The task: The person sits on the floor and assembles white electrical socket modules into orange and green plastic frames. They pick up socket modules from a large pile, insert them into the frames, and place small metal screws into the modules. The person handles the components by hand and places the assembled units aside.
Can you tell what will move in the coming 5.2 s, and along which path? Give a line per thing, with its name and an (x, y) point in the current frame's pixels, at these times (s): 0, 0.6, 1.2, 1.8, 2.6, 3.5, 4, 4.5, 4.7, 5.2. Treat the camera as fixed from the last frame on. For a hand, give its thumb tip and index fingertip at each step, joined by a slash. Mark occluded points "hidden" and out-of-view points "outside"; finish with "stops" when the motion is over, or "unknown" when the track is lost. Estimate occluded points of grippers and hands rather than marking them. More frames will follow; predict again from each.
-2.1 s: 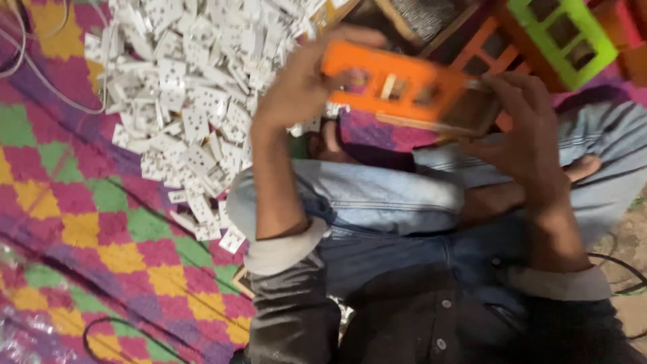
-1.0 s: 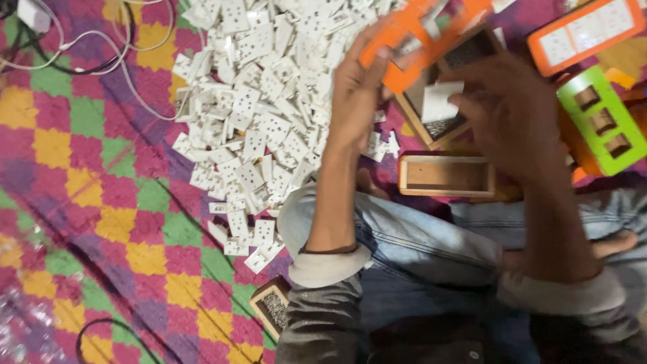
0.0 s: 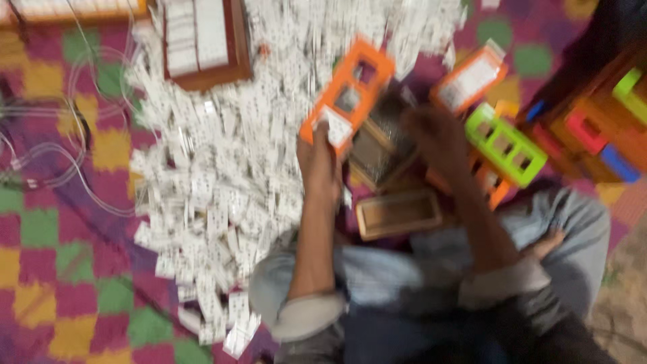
orange plastic frame with three openings: (347, 98) (323, 125) (365, 100) (383, 103) (399, 102) (388, 104) (327, 91) (327, 158) (345, 159) (348, 175)
white five-pin socket module: (335, 126) (331, 120) (344, 121) (358, 126) (374, 124) (369, 126) (309, 124) (336, 151) (355, 157) (361, 171)
left hand: (326, 123)/(323, 111) (312, 113)/(314, 109) (327, 123)/(336, 110) (344, 121)/(357, 113) (368, 124)/(372, 110) (365, 122)/(367, 107) (292, 118)/(301, 108) (322, 125)/(344, 124) (354, 136)/(366, 134) (363, 153)/(375, 148)
right hand: (408, 126)/(407, 117) (398, 146)/(394, 138) (399, 151)/(395, 144) (410, 137)/(410, 130) (387, 122)/(389, 110) (383, 126)/(390, 122) (378, 160)/(373, 157) (370, 160)/(368, 155) (382, 161)/(374, 152) (381, 175)/(375, 164)

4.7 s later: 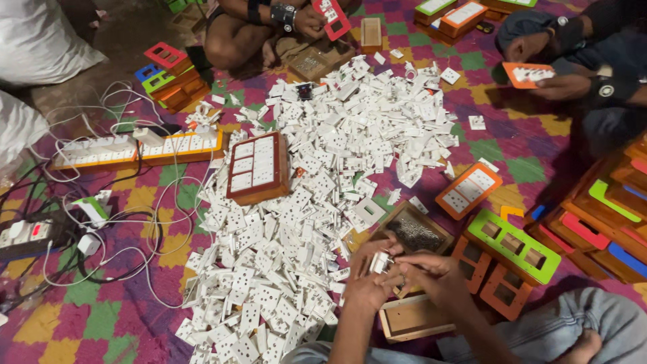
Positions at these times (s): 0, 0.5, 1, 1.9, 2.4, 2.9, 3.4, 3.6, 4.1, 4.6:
orange plastic frame with three openings: (371, 265) (374, 279) (372, 292) (375, 291) (373, 286) (371, 303) (370, 292) (373, 289) (381, 288) (333, 247)
white five-pin socket module: (380, 263) (386, 276) (390, 283) (393, 284) (389, 280) (389, 295) (386, 287) (388, 289) (398, 288) (342, 258)
left hand: (378, 246)/(388, 243) (387, 260)/(396, 255) (393, 263)/(405, 259) (396, 263)/(409, 261) (392, 256)/(402, 258) (399, 270)/(405, 265) (386, 262)/(405, 263) (396, 271)/(407, 274) (399, 278)/(406, 272) (331, 253)/(339, 248)
right hand: (406, 270)/(399, 262) (405, 281)/(399, 271) (408, 284)/(403, 281) (411, 280)/(406, 274) (408, 282)/(408, 273) (409, 298)/(406, 284) (400, 287)/(402, 276) (400, 293)/(400, 277) (399, 297)/(406, 278) (418, 347)/(416, 334)

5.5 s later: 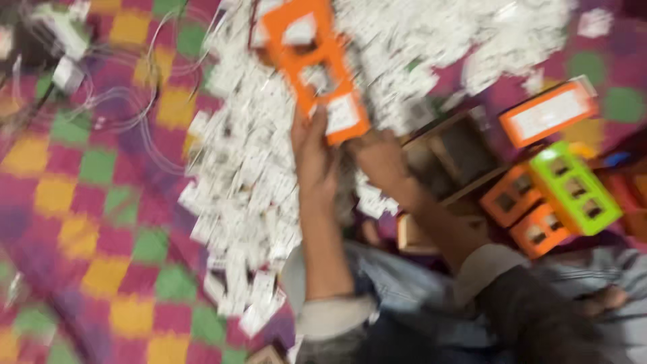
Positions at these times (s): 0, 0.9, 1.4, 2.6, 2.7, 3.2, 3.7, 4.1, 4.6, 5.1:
orange plastic frame with three openings: (315, 67) (448, 115) (431, 111) (466, 129) (468, 129) (476, 130) (462, 127) (442, 119) (435, 122) (407, 109)
white five-pin socket module: (341, 112) (441, 154) (432, 145) (449, 170) (452, 169) (461, 166) (455, 164) (442, 158) (426, 150) (411, 143)
white narrow switch module: hidden (450, 134) (429, 121) (461, 145) (455, 146) (464, 145) (457, 138) (452, 132) (444, 132) (409, 118)
left hand: (322, 105)/(315, 82) (438, 142)/(447, 106) (425, 123)/(429, 107) (439, 151)/(456, 127) (439, 152)/(459, 128) (449, 149)/(469, 126) (443, 139)/(457, 121) (431, 132)/(447, 123) (424, 130)/(439, 121) (393, 122)/(400, 103)
right hand: (364, 161)/(355, 149) (460, 136)/(460, 118) (464, 149)/(470, 130) (459, 158)/(464, 145) (463, 155)/(466, 141) (469, 148)/(470, 143) (460, 145)/(457, 137) (447, 149)/(449, 131) (443, 150)/(438, 136) (431, 175)/(430, 173)

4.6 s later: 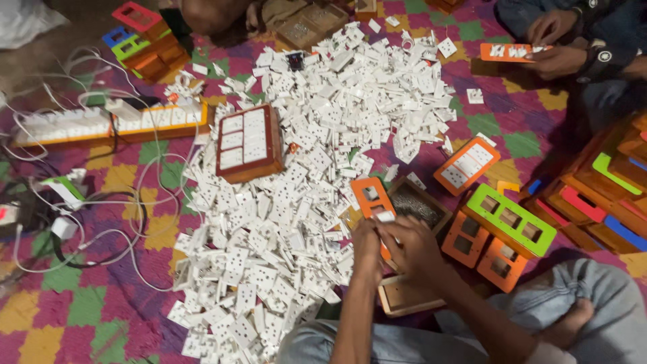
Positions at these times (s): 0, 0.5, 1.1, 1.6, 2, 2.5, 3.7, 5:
orange plastic frame with three openings: (376, 210) (349, 206) (368, 239) (378, 247) (380, 250) (372, 240) (321, 226) (323, 232)
white five-pin socket module: (374, 234) (361, 232) (365, 277) (369, 283) (369, 286) (370, 280) (328, 239) (332, 247)
white narrow switch module: (385, 216) (353, 212) (368, 253) (376, 261) (377, 265) (372, 256) (316, 220) (325, 228)
left hand: (369, 218)/(379, 209) (341, 218)/(343, 202) (361, 245)/(380, 224) (372, 247)/(394, 234) (377, 255)/(397, 242) (373, 242)/(391, 231) (303, 222)/(309, 216) (322, 224)/(318, 216)
right hand: (385, 231)/(378, 221) (393, 255)/(392, 254) (395, 258)/(393, 256) (394, 258)/(388, 257) (393, 267)/(389, 260) (383, 270)/(390, 258) (354, 257)/(353, 244) (365, 248)/(362, 226)

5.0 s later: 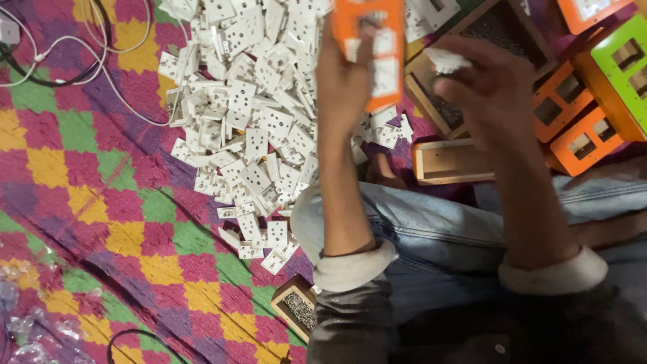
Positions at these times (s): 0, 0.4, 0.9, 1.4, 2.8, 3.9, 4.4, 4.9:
orange plastic frame with three openings: (371, 51) (500, 66) (480, 62) (469, 59) (521, 48) (529, 42) (522, 52) (513, 46)
white five-pin socket module: (383, 77) (466, 123) (460, 112) (453, 100) (485, 108) (485, 109) (488, 117) (479, 108)
white narrow switch module: (376, 44) (475, 91) (470, 85) (463, 71) (499, 83) (495, 93) (500, 95) (489, 88)
white narrow switch module: (447, 61) (494, 70) (477, 64) (471, 49) (509, 61) (501, 70) (507, 76) (494, 66)
left hand: (372, 36)/(367, 20) (472, 89)/(476, 44) (458, 65)/(466, 44) (446, 54)/(452, 26) (490, 69)/(497, 47) (486, 70)/(496, 47) (482, 81)/(494, 63) (475, 73)/(489, 51)
right hand: (437, 83)/(442, 44) (486, 89)/(510, 63) (520, 70)/(515, 62) (479, 80)/(485, 75) (515, 71)/(519, 69) (508, 73)/(517, 72) (511, 70)/(524, 70) (502, 63)/(517, 62)

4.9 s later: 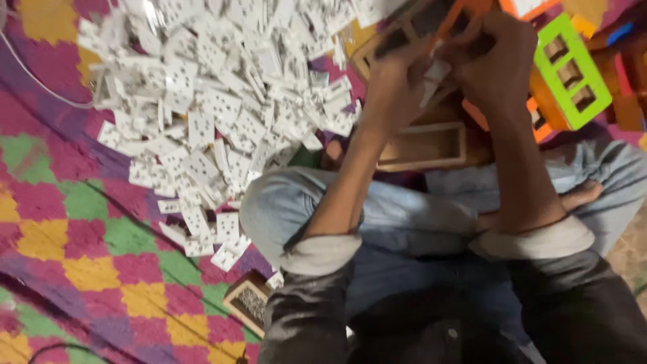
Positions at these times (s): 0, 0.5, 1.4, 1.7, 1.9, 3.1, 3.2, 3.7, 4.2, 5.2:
orange plastic frame with three openings: (455, 30) (396, 58) (414, 79) (427, 75) (424, 71) (424, 63) (430, 60) (389, 50) (438, 25) (436, 61)
white five-pin socket module: (428, 93) (392, 49) (395, 122) (405, 123) (406, 121) (411, 122) (417, 119) (385, 50) (437, 23) (419, 119)
white narrow switch module: (436, 73) (427, 82) (410, 98) (419, 100) (418, 98) (420, 95) (427, 91) (421, 47) outside (427, 87)
white narrow switch module: (439, 51) (433, 61) (422, 81) (432, 83) (429, 79) (430, 73) (437, 69) hidden hidden (433, 70)
left hand: (422, 58)/(434, 35) (363, 15)/(363, 40) (418, 57)/(426, 52) (427, 56)/(452, 51) (423, 56)/(466, 41) (422, 54)/(449, 49) (425, 50)/(460, 40) (406, 6)/(426, 11) outside/(392, 17) (432, 43)/outside
right hand: (446, 48)/(459, 47) (402, 86)/(402, 69) (460, 78)/(460, 70) (458, 77)/(462, 71) (452, 76)/(460, 64) (438, 79)/(450, 67) (446, 76)/(459, 59) (404, 87)/(403, 79) (273, 137)/(256, 112) (484, 16)/(499, 11)

